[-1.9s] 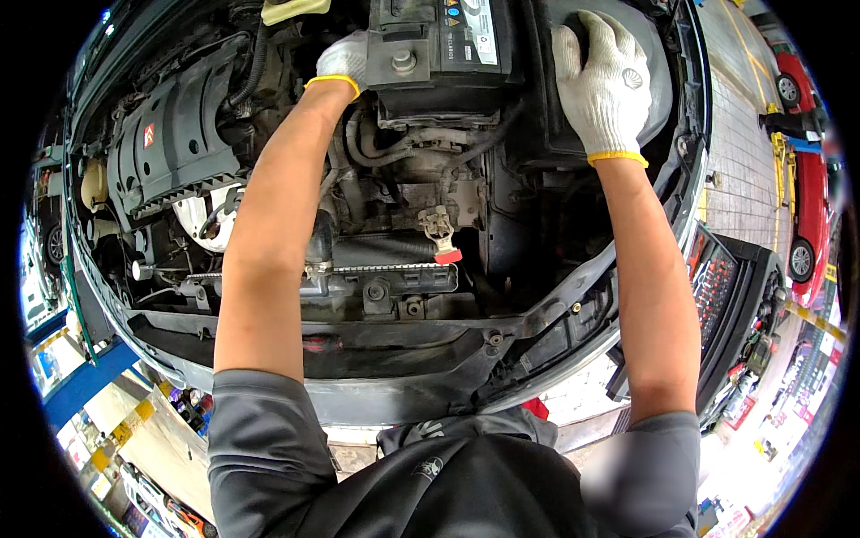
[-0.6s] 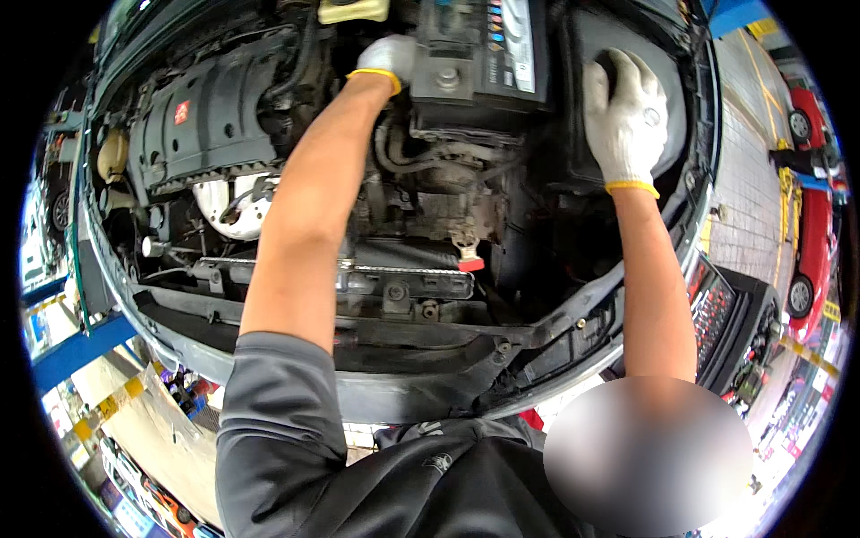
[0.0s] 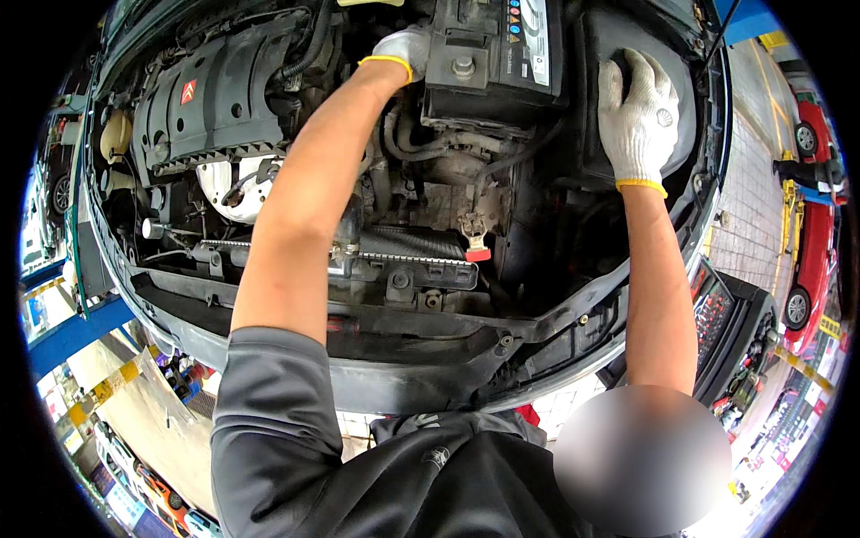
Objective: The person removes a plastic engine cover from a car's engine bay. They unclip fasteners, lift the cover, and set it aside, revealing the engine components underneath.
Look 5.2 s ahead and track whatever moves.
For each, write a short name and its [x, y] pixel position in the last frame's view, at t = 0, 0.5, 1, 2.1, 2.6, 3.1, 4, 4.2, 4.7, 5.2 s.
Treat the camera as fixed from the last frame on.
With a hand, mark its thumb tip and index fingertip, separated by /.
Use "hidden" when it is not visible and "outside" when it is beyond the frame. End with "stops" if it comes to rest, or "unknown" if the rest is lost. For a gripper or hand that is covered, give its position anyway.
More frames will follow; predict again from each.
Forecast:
left hand: [430, 51]/[430, 49] [395, 45]/[399, 51] [434, 52]/[435, 47] [394, 32]/[400, 32] [436, 23]/[437, 23] [437, 43]/[441, 41] [439, 38]/[434, 39] [426, 41]/[434, 41] [440, 42]/[445, 38] [440, 48]/[443, 49]
right hand: [613, 66]/[633, 55] [587, 54]/[606, 38] [617, 72]/[637, 59] unknown

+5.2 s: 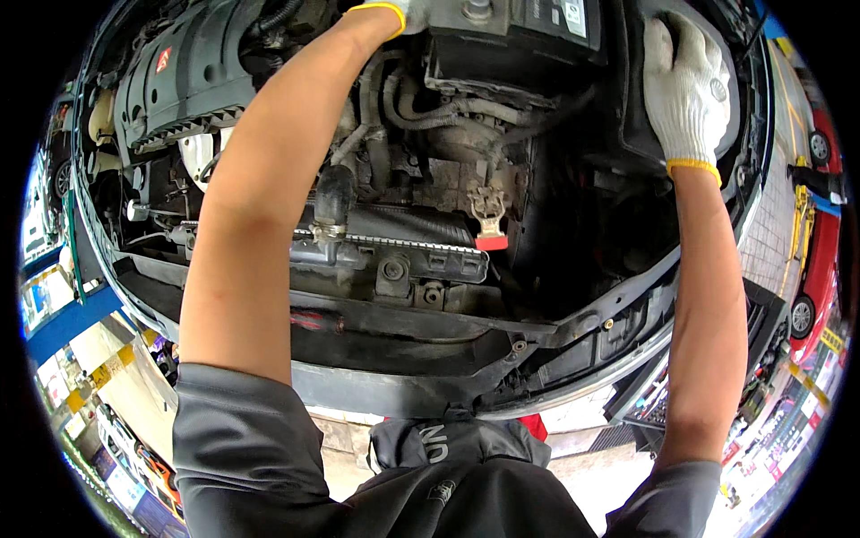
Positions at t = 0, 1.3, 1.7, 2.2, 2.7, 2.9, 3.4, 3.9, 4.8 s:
left hand: [446, 6]/[450, 9] [437, 13]/[432, 17] [437, 16]/[435, 21] [429, 19]/[425, 22] [423, 23]/[421, 28] [425, 20]/[424, 20] [430, 12]/[411, 6] [431, 13]/[416, 0] [429, 14]/[403, 5]
right hand: [656, 26]/[671, 11] [660, 33]/[675, 20] [662, 37]/[681, 23] [660, 36]/[680, 22] [652, 31]/[673, 18] [660, 33]/[679, 22] [667, 30]/[685, 23] stops

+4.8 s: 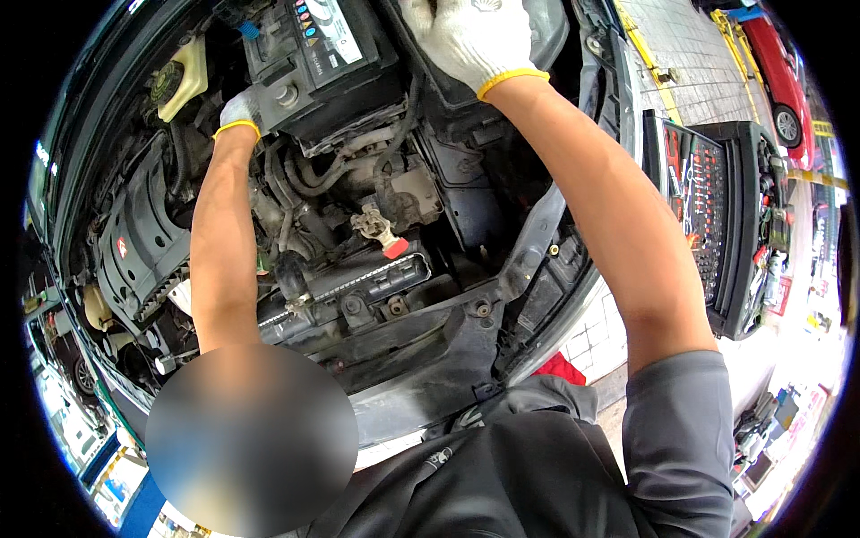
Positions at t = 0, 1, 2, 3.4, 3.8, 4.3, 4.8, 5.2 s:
small chrome socket tool: hidden hidden hidden [226, 72] outside [427, 157] [666, 227] hidden
left hand: [281, 96]/[260, 100] [289, 112]/[275, 99] [271, 113]/[269, 111] [212, 24]/[219, 18] outside [391, 117]/[377, 88] [614, 262]/[585, 215] [393, 305]/[369, 279]
right hand: outside outside outside outside [401, 6]/outside [528, 163]/[476, 110] [654, 230]/[652, 230] [664, 236]/[671, 235]

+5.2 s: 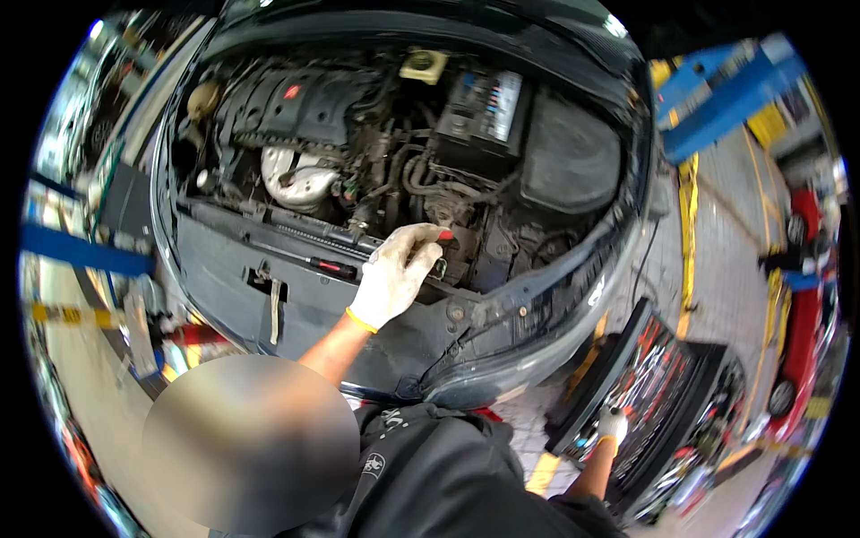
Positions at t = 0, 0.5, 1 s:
left hand: [434, 248]/[432, 229] [428, 148]/[426, 144] [446, 140]/[461, 122]
right hand: [608, 404]/[614, 409] [594, 164]/[606, 153] [559, 139]/[569, 125]

